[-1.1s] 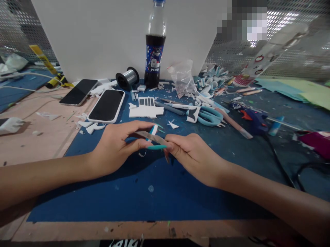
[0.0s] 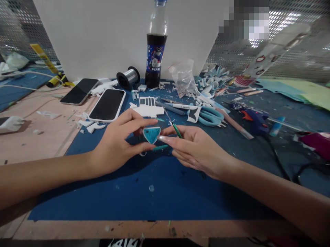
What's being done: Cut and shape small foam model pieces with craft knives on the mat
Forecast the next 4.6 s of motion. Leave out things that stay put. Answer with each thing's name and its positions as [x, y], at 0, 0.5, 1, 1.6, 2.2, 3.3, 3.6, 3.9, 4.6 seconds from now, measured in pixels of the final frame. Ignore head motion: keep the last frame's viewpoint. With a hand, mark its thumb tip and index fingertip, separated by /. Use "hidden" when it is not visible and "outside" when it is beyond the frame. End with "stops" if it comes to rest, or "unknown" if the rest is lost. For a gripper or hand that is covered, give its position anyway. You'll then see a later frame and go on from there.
blue and white triangular foam piece: [152, 134] [152, 132] [152, 131] [142, 159] [145, 139] [146, 137] stops
green craft knife: [178, 132] [179, 131] [180, 131] [184, 127] [184, 127] [168, 142] stops
left hand: [155, 139]/[157, 123] [154, 138]/[157, 124] [151, 135]/[157, 123] [163, 172]/[145, 127] [149, 140]/[149, 131] [153, 145]/[151, 131] stops
right hand: [158, 137]/[162, 139] [157, 135]/[161, 139] [159, 136]/[159, 135] [170, 128]/[166, 129] [171, 129]/[167, 131] [161, 138]/[174, 158] stops

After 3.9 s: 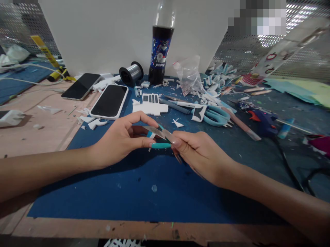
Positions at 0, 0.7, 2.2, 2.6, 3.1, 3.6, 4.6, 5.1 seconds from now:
green craft knife: [174, 141] [173, 143] [184, 140] [184, 140] [186, 137] [185, 138] [189, 137] [191, 143]
left hand: [157, 142]/[155, 129] [157, 144]/[155, 131] [156, 145]/[154, 129] [154, 145]/[154, 130] [157, 143]/[157, 128] [160, 142]/[159, 126] [157, 144]/[161, 122] [157, 142]/[151, 105]
right hand: [168, 136]/[181, 158] [165, 137]/[180, 158] [164, 148]/[157, 148] [164, 146]/[159, 149] [166, 142]/[162, 146] [164, 144]/[161, 146] [162, 137]/[164, 139] [167, 132]/[161, 138]

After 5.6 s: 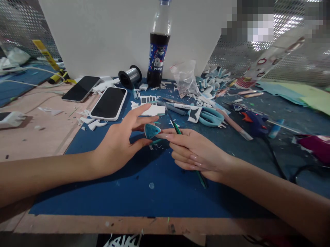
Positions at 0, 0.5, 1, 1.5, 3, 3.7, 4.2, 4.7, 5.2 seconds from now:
blue and white triangular foam piece: [152, 130] [159, 134] [151, 137] [155, 132] [154, 129] [149, 129] [151, 133] [152, 136] [156, 137]
green craft knife: [186, 144] [191, 136] [187, 139] [188, 139] [187, 139] [176, 135] [172, 140] [172, 142] [169, 149]
left hand: [150, 137]/[151, 106] [153, 139]/[150, 109] [151, 142]/[147, 116] [148, 136]/[156, 113] [153, 136]/[158, 114] [155, 141]/[154, 122] [155, 145]/[157, 128] [156, 148]/[161, 133] [157, 151]/[164, 131]
right hand: [163, 134]/[157, 137] [166, 126]/[166, 135] [162, 134]/[159, 138] [162, 131]/[162, 137] [165, 133]/[168, 142] [165, 130]/[175, 148] [163, 134]/[174, 153] [162, 138]/[174, 157] [157, 145]/[170, 164]

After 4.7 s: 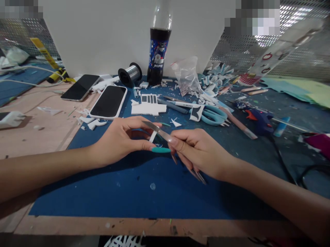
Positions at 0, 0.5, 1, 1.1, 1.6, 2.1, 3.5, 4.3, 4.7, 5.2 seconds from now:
blue and white triangular foam piece: [153, 136] [156, 137] [153, 135] [153, 135] [154, 137] [153, 137] [154, 134] [152, 127] [152, 131] [154, 132]
green craft knife: [173, 142] [170, 149] [174, 141] [174, 142] [172, 144] [172, 143] [174, 135] [180, 129] [181, 130] [181, 133]
left hand: [157, 148]/[163, 133] [158, 151]/[166, 130] [158, 146]/[161, 132] [157, 147]/[161, 133] [159, 151]/[163, 133] [159, 149]/[162, 134] [157, 148]/[163, 128] [156, 136]/[159, 118] [158, 140]/[160, 121] [158, 140]/[163, 123]
right hand: [163, 138]/[176, 157] [158, 145]/[171, 164] [165, 135]/[175, 155] [165, 136]/[176, 156] [162, 139]/[176, 159] [163, 138]/[177, 157] [169, 130]/[175, 150] [168, 130]/[169, 131] [164, 128]/[164, 130] [160, 133]/[163, 135]

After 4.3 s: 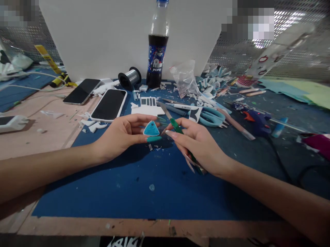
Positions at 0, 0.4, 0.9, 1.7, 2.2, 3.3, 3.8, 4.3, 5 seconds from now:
blue and white triangular foam piece: [151, 129] [151, 133] [152, 134] [151, 134] [154, 134] [152, 133] [152, 133] [152, 133] [157, 138]
white marker pen with blue end: [185, 107] [185, 107] [185, 107] [185, 107] [188, 106] [202, 96] [166, 156] [179, 138] [188, 119]
translucent blue pen cap: [170, 105] [170, 105] [170, 105] [170, 105] [173, 101] [187, 91] [153, 154] [148, 138] [143, 124]
left hand: [154, 138]/[157, 120] [156, 141]/[158, 123] [156, 142]/[161, 125] [153, 137]/[159, 127] [155, 132]/[153, 115] [144, 119]/[147, 112] [152, 154]/[146, 150] unknown
right hand: [166, 132]/[167, 132] [162, 130]/[163, 132] [159, 135]/[162, 137] [192, 103]/[193, 97] [188, 108]/[184, 104] [197, 96]/[196, 97] [168, 151]/[162, 154] [179, 136]/[179, 146] [180, 118]/[175, 109]

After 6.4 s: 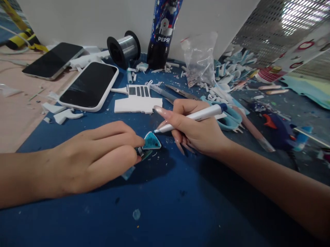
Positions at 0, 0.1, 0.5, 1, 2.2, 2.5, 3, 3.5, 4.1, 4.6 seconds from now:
blue and white triangular foam piece: [151, 141] [151, 142] [151, 141] [151, 141] [151, 141] [151, 141] [151, 141] [151, 141] [155, 147] [154, 148]
white marker pen with blue end: [192, 117] [195, 118] [197, 119] [198, 121] [197, 124] [197, 125] [196, 126] [197, 124] [208, 122] [212, 127]
translucent blue pen cap: [128, 172] [128, 172] [127, 170] [128, 170] [127, 171] [127, 171] [128, 170] [126, 166] [128, 132] [134, 136]
left hand: [139, 160]/[129, 168] [138, 159]/[125, 167] [136, 159]/[125, 163] [137, 159]/[124, 163] [134, 157]/[124, 164] [132, 157]/[124, 163] [133, 156]/[124, 165] [131, 155]/[124, 163] [135, 153]/[133, 139] [142, 158]/[135, 145]
right hand: [159, 110]/[181, 131] [160, 110]/[184, 132] [162, 111]/[186, 131] [163, 118]/[190, 135] [160, 127]/[194, 139] [159, 127]/[192, 142] [157, 126]/[188, 143] [160, 126]/[190, 137] [173, 113]/[198, 133] [184, 110]/[195, 133]

